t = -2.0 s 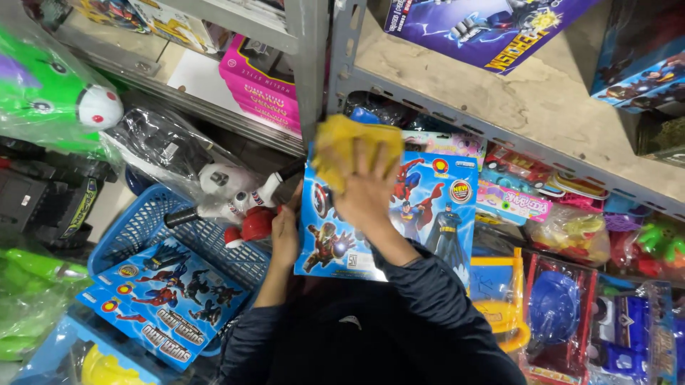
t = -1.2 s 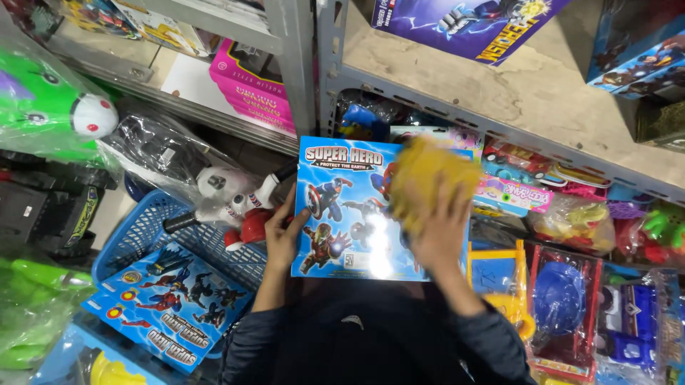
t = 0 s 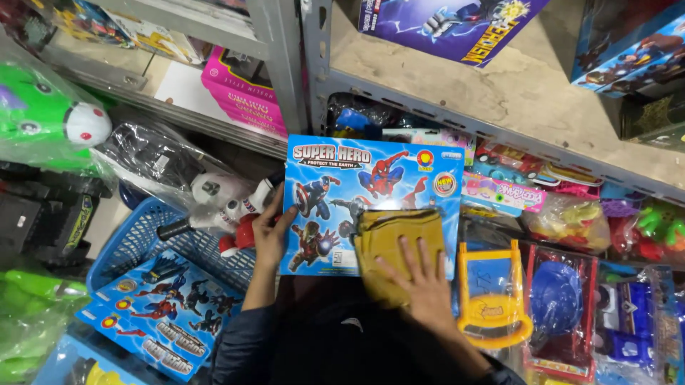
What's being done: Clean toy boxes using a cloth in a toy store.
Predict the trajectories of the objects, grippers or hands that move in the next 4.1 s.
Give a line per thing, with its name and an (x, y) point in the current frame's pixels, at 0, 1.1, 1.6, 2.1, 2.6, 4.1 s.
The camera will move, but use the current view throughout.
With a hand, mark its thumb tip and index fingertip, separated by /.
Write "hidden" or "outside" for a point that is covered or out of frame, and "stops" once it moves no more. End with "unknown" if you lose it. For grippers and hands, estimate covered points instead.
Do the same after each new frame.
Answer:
yellow folded cloth: (400, 255) (401, 203) (338, 188) (309, 158) (374, 149) (319, 245)
left hand: (295, 211)/(284, 187) (292, 209)/(281, 185) (285, 204)/(280, 186) (269, 208)/(287, 200) (293, 220)/(281, 190) (256, 212)/(279, 198)
right hand: (397, 285)/(390, 247) (389, 235)/(377, 203) (341, 225)/(316, 193) (297, 211)/(273, 178) (338, 188)/(332, 150) (326, 279)/(294, 258)

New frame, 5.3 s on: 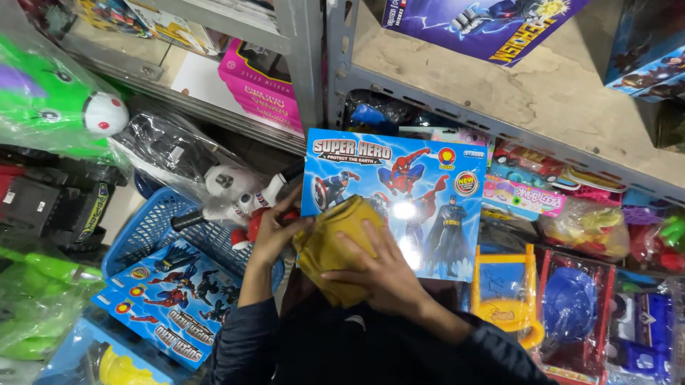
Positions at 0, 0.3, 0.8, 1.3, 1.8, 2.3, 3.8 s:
yellow folded cloth: (342, 249) (404, 223) (460, 217) (429, 215) (412, 202) (381, 164) (446, 173)
left hand: (310, 222)/(304, 189) (314, 217)/(307, 192) (303, 214)/(296, 187) (320, 227)/(298, 194) (317, 221)/(300, 193) (316, 222)/(299, 192) (298, 218)/(301, 204)
right hand: (365, 288)/(324, 276) (385, 267)/(375, 225) (413, 253)/(416, 220) (397, 257)/(389, 225) (395, 235)/(391, 201) (368, 208)/(360, 168) (399, 212)/(398, 173)

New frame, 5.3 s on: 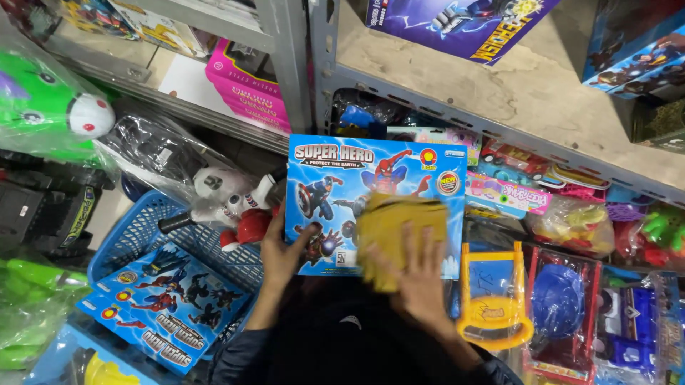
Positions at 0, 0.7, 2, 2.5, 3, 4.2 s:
blue Super Hero toy box: (375, 207) (374, 207) (375, 207) (362, 213) (336, 206) (427, 243)
yellow folded cloth: (401, 237) (453, 177) (356, 214) (448, 210) (391, 198) (494, 239)
left hand: (305, 222)/(285, 196) (314, 230)/(290, 201) (270, 222)/(283, 200) (297, 252)/(274, 214) (302, 303)/(273, 202) (394, 202)/(389, 156)
right hand: (394, 273)/(384, 237) (415, 214)/(423, 179) (354, 253)/(338, 217) (438, 233)/(455, 205) (377, 248)/(381, 205) (487, 306)/(470, 262)

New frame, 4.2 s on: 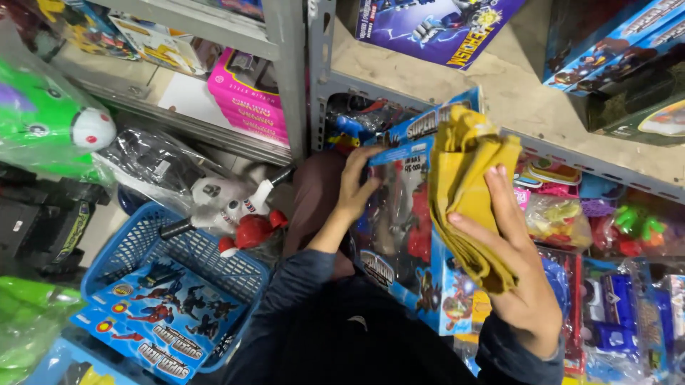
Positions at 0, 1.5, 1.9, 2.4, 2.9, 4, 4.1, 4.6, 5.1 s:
blue Super Hero toy box: (415, 214) (425, 227) (407, 227) (424, 208) (412, 190) (383, 189) (383, 184) (393, 180) (386, 181)
yellow folded cloth: (473, 195) (456, 149) (447, 212) (484, 290) (528, 244) (494, 162) (498, 153) (385, 197) (383, 206)
left hand: (384, 184)/(377, 144) (377, 159)/(380, 153) (363, 158)/(376, 159) (384, 155)/(381, 153) (382, 152)/(367, 143) (320, 199)/(265, 160) (318, 200)/(279, 168) (335, 218)/(292, 186) (328, 223)/(285, 189)
right hand: (471, 257)/(453, 216) (474, 238)/(439, 177) (509, 298)/(434, 250) (531, 378)/(468, 309) (520, 275)/(521, 230) (487, 204)/(505, 185) (494, 197)/(514, 175) (361, 241)/(352, 204) (357, 236)/(360, 197)

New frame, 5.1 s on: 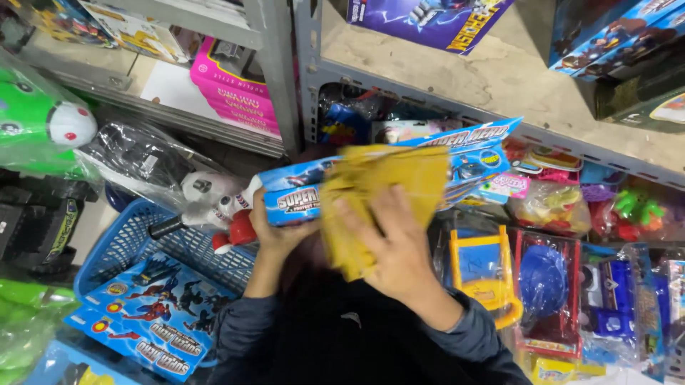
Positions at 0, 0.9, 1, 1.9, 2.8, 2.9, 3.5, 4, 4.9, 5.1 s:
blue Super Hero toy box: (385, 176) (378, 175) (385, 178) (382, 172) (395, 172) (401, 173) (392, 175) (387, 179) (397, 176) (395, 175)
yellow folded cloth: (383, 205) (489, 163) (444, 181) (390, 174) (447, 161) (379, 187) (404, 189) (507, 155) (379, 205) (405, 189)
left hand: (326, 221)/(281, 187) (323, 222)/(281, 187) (326, 220)/(284, 182) (301, 215)/(283, 192) (288, 229)/(283, 200) (294, 226)/(287, 201) (290, 231)/(283, 198) (280, 228)/(276, 200) (291, 230)/(286, 203) (288, 228)/(284, 200)
right hand: (356, 236)/(358, 196) (443, 185)/(453, 159) (393, 204)/(408, 173) (353, 215)/(360, 183) (393, 193)/(398, 164) (352, 216)/(351, 185) (369, 215)/(372, 185) (484, 183)/(486, 154) (355, 232)/(354, 205) (375, 219)/(378, 198)

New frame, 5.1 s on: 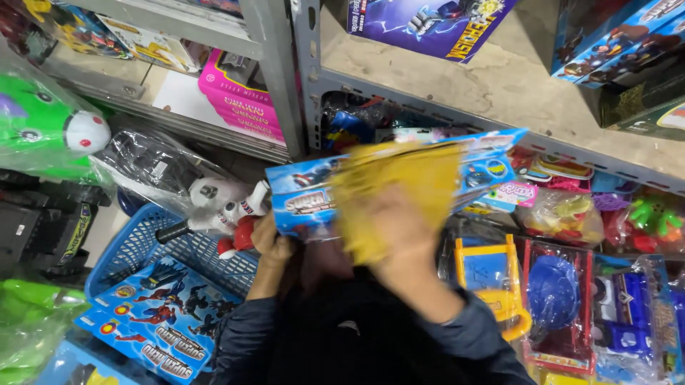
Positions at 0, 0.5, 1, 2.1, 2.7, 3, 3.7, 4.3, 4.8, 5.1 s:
blue Super Hero toy box: (392, 184) (402, 183) (381, 185) (372, 185) (351, 199) (359, 199) (364, 207) stops
yellow folded cloth: (398, 198) (341, 213) (501, 169) (493, 162) (420, 201) (395, 211) (389, 217) (400, 210) (420, 195) (369, 221)
left hand: (285, 235)/(283, 208) (295, 239)/(290, 208) (284, 235)/(281, 210) (275, 236)/(270, 206) (266, 215)/(270, 205) (282, 204)/(288, 203) (290, 209)/(284, 195) stops
right hand: (369, 226)/(371, 206) (321, 247)/(312, 219) (454, 187)/(461, 165) (460, 182)/(461, 160) (392, 235)/(386, 211) (384, 239)/(380, 203) (377, 246)/(377, 204) (387, 240)/(386, 205) (402, 231)/(404, 196) (368, 249)/(351, 217)

